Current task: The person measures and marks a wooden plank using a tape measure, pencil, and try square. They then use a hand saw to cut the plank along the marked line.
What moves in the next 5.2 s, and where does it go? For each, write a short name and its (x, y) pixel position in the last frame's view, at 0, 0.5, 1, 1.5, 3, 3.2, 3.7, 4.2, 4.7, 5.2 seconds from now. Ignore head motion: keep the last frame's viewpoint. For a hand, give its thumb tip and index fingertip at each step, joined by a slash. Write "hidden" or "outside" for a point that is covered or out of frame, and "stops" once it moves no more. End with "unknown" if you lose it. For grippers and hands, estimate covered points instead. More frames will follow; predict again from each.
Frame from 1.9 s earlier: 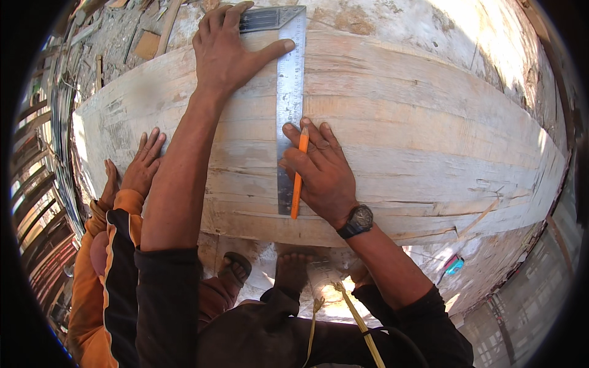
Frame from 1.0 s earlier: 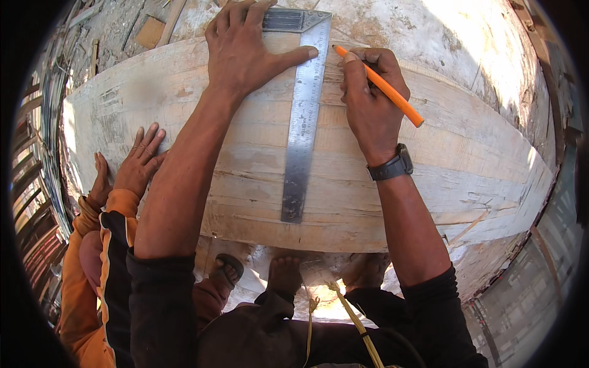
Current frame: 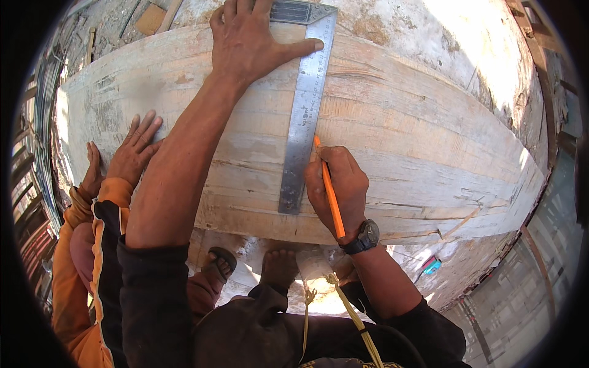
metal try square: (307, 94) (308, 94) (307, 93) (304, 94) (304, 94) (309, 94) (304, 97) (280, 48) outside (297, 191)
orange carpenter pencil: (329, 189) (315, 236) (371, 87) (348, 127) (369, 161) (376, 63) (321, 202) (481, 206) (462, 198) (468, 172)
left hand: (310, 44)/outside (308, 41)/outside (310, 48)/outside (307, 44)/outside (307, 47)/outside (311, 46)/outside (305, 42)/outside outside unknown
right hand: (317, 162)/(322, 159) (305, 216)/(309, 214) (351, 59)/(355, 60) (329, 97)/(337, 98) (341, 135)/(347, 135) (352, 40)/(360, 44) (308, 175)/(315, 174) (468, 184)/(458, 179) (467, 179)/(448, 173) (476, 151)/(451, 146)

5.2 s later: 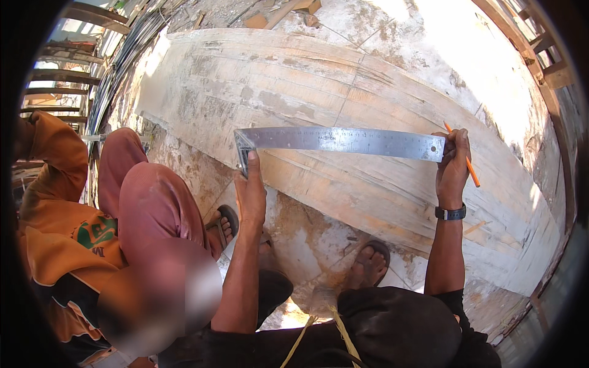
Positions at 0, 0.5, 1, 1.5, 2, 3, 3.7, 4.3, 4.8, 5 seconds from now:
metal try square: (324, 140) (311, 191) (311, 156) (313, 150) (297, 157) (348, 169) (342, 168) (340, 168) (318, 173) (327, 169)
orange carpenter pencil: (464, 156) (436, 167) (373, 95) (309, 224) (374, 204) (368, 247) (363, 250) (364, 248) (380, 220) (372, 211)
left hand: (253, 152)/(255, 166) (267, 198)/(244, 196) (267, 202)/(268, 191) (279, 195)/(272, 180) (310, 221)/(307, 215) (332, 222)/(333, 219) (324, 215)/(331, 214) (317, 215)/(327, 215) (306, 218)/(294, 203) (306, 212)/(307, 200)
right hand: (465, 132)/(447, 136) (426, 145)/(427, 143) (349, 91)/(365, 81) (299, 226)/(302, 217) (343, 204)/(365, 195) (356, 244)/(359, 241) (351, 246)/(354, 243) (347, 247)/(356, 244) (352, 222)/(368, 213) (354, 209)/(366, 199)

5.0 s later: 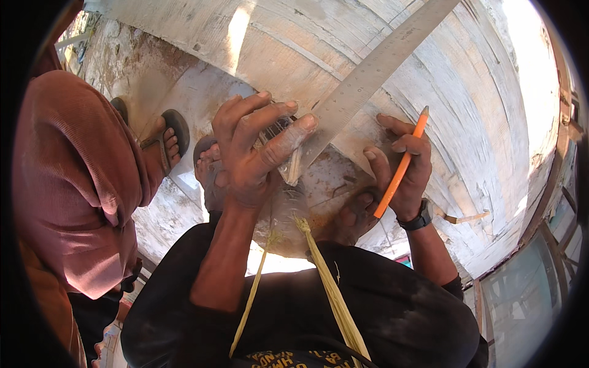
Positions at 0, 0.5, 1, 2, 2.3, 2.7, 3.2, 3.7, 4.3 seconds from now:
metal try square: (364, 81) (347, 87) (315, 73) (315, 76) (313, 75) (313, 74) (332, 52) (335, 53) (326, 64)
orange carpenter pencil: (403, 164) (411, 98) (380, 72) (380, 74) (374, 79) (371, 83) (371, 65) stops
left hand: (305, 143)/(315, 125) (266, 123)/(236, 100) (235, 98)/(247, 99) (251, 86)/(239, 80) (258, 82)/(235, 76) (267, 82)/(235, 76) (262, 91)/(235, 83) (261, 92)/(235, 86) (265, 86)/(241, 79)
right hand: (373, 150)/(400, 143) (374, 78)/(404, 67) (357, 54)/(369, 28) (357, 50)/(364, 23) (355, 47)/(362, 20) (354, 49)/(362, 20) (348, 58)/(359, 45) (350, 58)/(361, 45) (352, 55)/(362, 36)

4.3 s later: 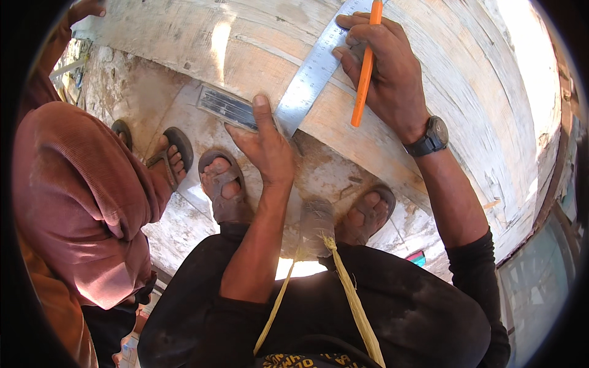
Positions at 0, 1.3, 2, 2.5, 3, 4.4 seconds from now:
metal try square: (318, 66) (331, 48) (334, 51) (334, 51) (331, 51) (338, 48)
orange carpenter pencil: (366, 63) (424, 84) (363, 161) (347, 165) (410, 64) (336, 189)
right hand: (342, 55)/(349, 35) (401, 53)/(404, 53) (328, 148)/(346, 142) (315, 157)/(332, 147) (366, 65)/(379, 70) (320, 163)/(328, 161)

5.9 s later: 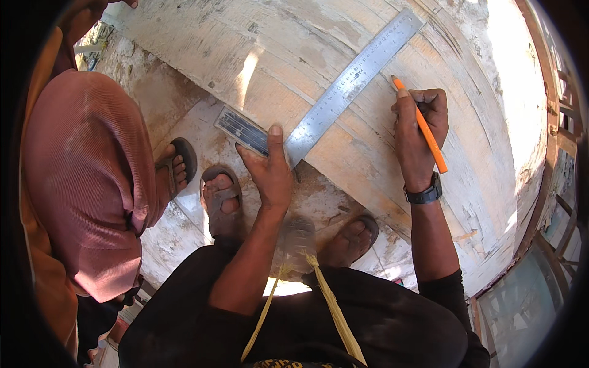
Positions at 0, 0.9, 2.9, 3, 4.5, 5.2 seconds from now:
metal try square: (342, 92) (342, 91) (444, 288) (444, 286) hidden hidden
orange carpenter pencil: (421, 124) (387, 135) (430, 313) (426, 311) hidden hidden
left hand: (272, 127)/(253, 122) (272, 129)/(248, 125) (414, 252)/(420, 220) (410, 234)/(413, 201) (391, 92)/(329, 21) (403, 95)/(343, 24)
right hand: (403, 95)/(410, 101) (368, 108)/(381, 111) (438, 291)/(436, 299) (434, 296)/(432, 303) unknown

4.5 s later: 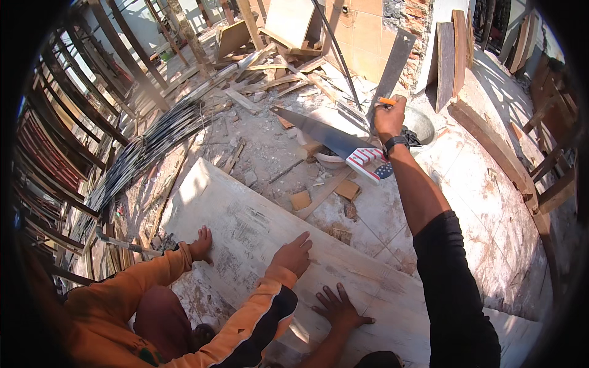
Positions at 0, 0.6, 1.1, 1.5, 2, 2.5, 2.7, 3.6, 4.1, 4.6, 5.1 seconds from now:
metal try square: (387, 85) (374, 114) hidden hidden hidden hidden hidden (380, 111) stops
orange carpenter pencil: (387, 101) (380, 115) (488, 356) hidden hidden hidden hidden hidden hidden hidden hidden
teal tape measure: outside outside outside outside outside outside outside hidden hidden (503, 190) (459, 183)
left hand: (373, 319)/(335, 285) (380, 320)/(343, 286) (376, 321)/(338, 284) (364, 309)/(327, 271) (362, 304)/(326, 265) (356, 297)/(322, 259) (356, 301)/(326, 262) outside outside outside (460, 315)/(445, 324)
right hand: (379, 102)/(392, 97) (373, 104)/(378, 100) (495, 355)/(484, 337) unknown

